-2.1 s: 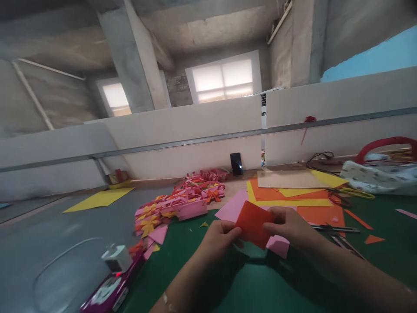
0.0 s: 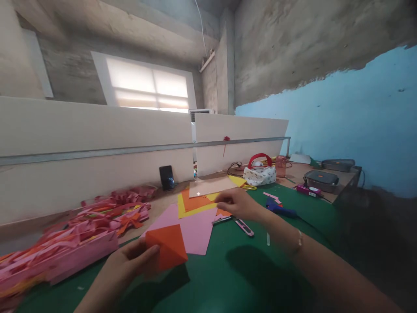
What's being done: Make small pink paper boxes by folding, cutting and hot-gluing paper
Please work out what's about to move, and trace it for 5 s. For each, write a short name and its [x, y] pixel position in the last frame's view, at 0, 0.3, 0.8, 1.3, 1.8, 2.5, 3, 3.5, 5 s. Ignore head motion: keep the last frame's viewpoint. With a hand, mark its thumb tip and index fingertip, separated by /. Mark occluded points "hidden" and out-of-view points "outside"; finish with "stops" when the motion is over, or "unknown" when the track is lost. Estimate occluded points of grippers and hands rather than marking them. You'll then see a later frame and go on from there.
creased orange paper square: [166, 248] [162, 260] [177, 290] [184, 287] [185, 287] [200, 302] [192, 284] stops
clear pen with black grip: [223, 219] [230, 218] [229, 219] [256, 269] [233, 280] [235, 306] [223, 284] [216, 289] outside
left hand: [164, 245]/[164, 237] [163, 252]/[160, 229] [174, 273]/[170, 265] [179, 275]/[178, 252] [181, 276]/[182, 250] outside/[202, 308] [189, 300]/[192, 281] [194, 297]/[206, 290] outside/[205, 288]
right hand: [216, 207]/[214, 208] [250, 219]/[248, 222] [251, 215]/[246, 220] [275, 289]/[262, 271] [258, 295]/[243, 286] [261, 301]/[252, 304] [240, 274]/[236, 288] [234, 283]/[223, 293] outside

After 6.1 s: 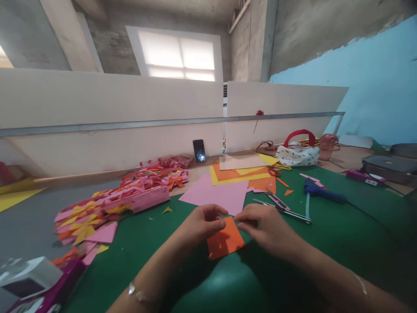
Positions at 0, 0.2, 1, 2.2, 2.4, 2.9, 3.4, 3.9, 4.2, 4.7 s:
creased orange paper square: [225, 238] [224, 241] [225, 237] [190, 205] [192, 199] stops
orange paper square: hidden hidden hidden hidden [194, 190] [217, 205] [219, 212] [214, 204] [215, 208] [219, 208]
left hand: [231, 224]/[229, 218] [231, 221]/[225, 216] [192, 198]/[193, 195] [173, 204]/[172, 206] [190, 192]/[186, 194] [213, 201]/[207, 207] [217, 206]/[214, 211] [217, 207]/[216, 205] [223, 210]/[226, 211] [226, 213]/[229, 213]
right hand: [243, 223]/[236, 224] [229, 223]/[226, 231] [255, 172]/[250, 175] [236, 197]/[236, 203] [243, 192]/[238, 195] [228, 208]/[229, 209] [226, 205]/[225, 206] [231, 193]/[220, 185] [224, 209]/[227, 213] [226, 202]/[231, 209]

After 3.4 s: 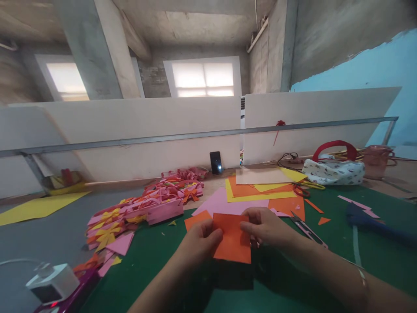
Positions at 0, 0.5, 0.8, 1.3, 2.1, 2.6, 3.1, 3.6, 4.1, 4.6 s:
orange paper square: [232, 237] [226, 227] [228, 233] [232, 233] [241, 240] [240, 242] [240, 237] [241, 236] [237, 234] [234, 231]
left hand: [229, 230]/[226, 236] [229, 231]/[229, 228] [236, 237]/[241, 237] [240, 242]/[244, 241] [247, 246]/[252, 257] [247, 247]/[253, 258] [242, 244]/[245, 264] [233, 222]/[232, 242] [235, 234]/[236, 251] [231, 230]/[232, 248]
right hand: [241, 230]/[239, 231] [247, 216]/[234, 204] [238, 235]/[241, 241] [240, 226]/[246, 236] [240, 228]/[236, 232] [240, 228]/[238, 234] [242, 224]/[242, 230] [244, 220]/[246, 226] [239, 246]/[245, 247] [253, 236]/[250, 238]

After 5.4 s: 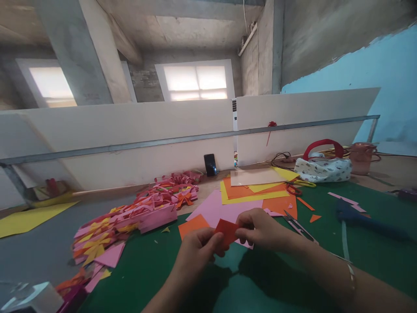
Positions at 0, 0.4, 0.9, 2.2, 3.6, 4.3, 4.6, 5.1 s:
orange paper square: [226, 232] [230, 226] [231, 244] [230, 228] [229, 227] [233, 244] [230, 234] [224, 229]
left hand: [226, 233]/[230, 245] [226, 242]/[226, 243] [231, 248]/[224, 249] [225, 241]/[222, 249] [224, 245]/[225, 247] [225, 248]/[219, 264] [221, 243]/[221, 255] [219, 234]/[225, 229]
right hand: [237, 236]/[241, 242] [243, 228]/[242, 234] [236, 220]/[225, 211] [236, 231]/[246, 236] [240, 231]/[235, 238] [238, 225]/[241, 228] [232, 224]/[229, 217] [229, 225]/[225, 229]

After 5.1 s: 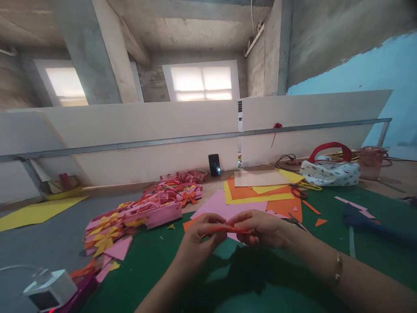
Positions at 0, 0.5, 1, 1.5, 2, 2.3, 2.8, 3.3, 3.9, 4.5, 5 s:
orange paper square: [229, 229] [224, 237] [226, 240] [218, 237] [224, 244] [219, 243] [216, 236] [206, 232] [203, 230] [200, 228] [210, 230]
pink thread snips: [298, 223] [298, 223] [298, 223] [298, 223] [298, 223] [298, 223] [298, 223] [298, 227] [259, 206] [257, 204] [231, 213]
left hand: [224, 232]/[230, 228] [218, 221]/[219, 229] [214, 216]/[217, 219] [220, 228]/[220, 229] [225, 228]/[224, 229] [219, 224]/[219, 228] [230, 239]/[229, 231] [217, 231]/[217, 221] unknown
right hand: [234, 225]/[230, 229] [232, 233]/[239, 240] [235, 236]/[239, 240] [230, 230]/[224, 229] [231, 228]/[223, 227] [231, 241]/[233, 245] [233, 224]/[235, 232] [305, 232]/[297, 230] [272, 211]/[262, 209] [262, 212]/[255, 206] [224, 229]/[226, 232]

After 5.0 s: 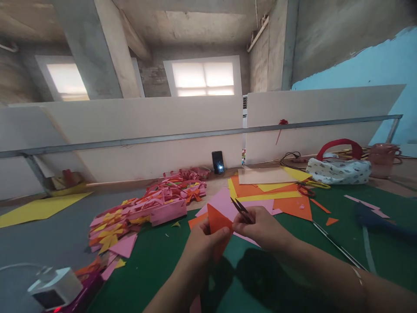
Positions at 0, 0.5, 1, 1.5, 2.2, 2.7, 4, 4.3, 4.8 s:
orange paper square: [219, 229] [206, 224] [206, 224] [208, 226] [208, 226] [209, 226] [211, 231] [211, 230] [214, 235]
pink thread snips: [243, 211] [230, 218] [230, 226] stops
left hand: [234, 228]/[232, 220] [222, 219]/[218, 219] [222, 220]/[219, 217] [223, 222]/[221, 217] [223, 224]/[220, 218] [223, 225]/[222, 218] [229, 228]/[226, 226] [229, 227]/[227, 223] [232, 231]/[231, 232]
right hand: [233, 227]/[235, 231] [231, 218]/[228, 229] [231, 220]/[229, 239] [231, 221]/[228, 239] [231, 223]/[228, 240] [230, 226]/[229, 240] [231, 233]/[224, 241] [230, 234]/[221, 237] [229, 233]/[219, 237]

